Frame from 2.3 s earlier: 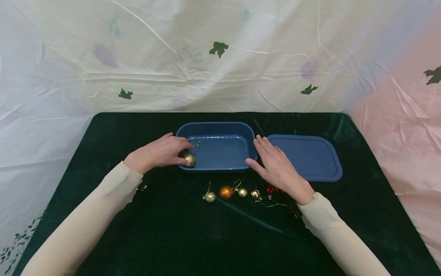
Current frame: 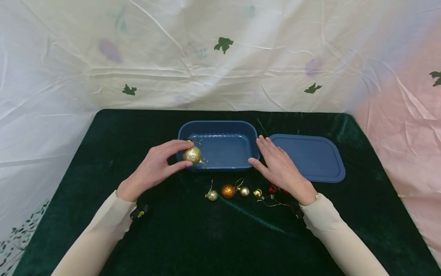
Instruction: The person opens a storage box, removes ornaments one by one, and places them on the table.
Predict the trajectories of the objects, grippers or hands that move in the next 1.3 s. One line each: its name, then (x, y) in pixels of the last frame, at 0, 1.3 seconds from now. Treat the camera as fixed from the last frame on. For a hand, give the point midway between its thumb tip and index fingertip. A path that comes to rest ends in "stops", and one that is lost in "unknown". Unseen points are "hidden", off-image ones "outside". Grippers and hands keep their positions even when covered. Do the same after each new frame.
large gold glitter ball ornament: (192, 155) (194, 175)
left hand: (193, 156) (195, 176)

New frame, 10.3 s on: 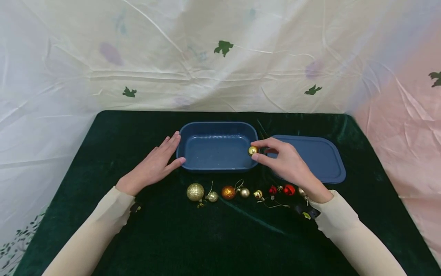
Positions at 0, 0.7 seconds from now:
small shiny gold ball ornament: (253, 151) (277, 160)
right hand: (253, 151) (277, 161)

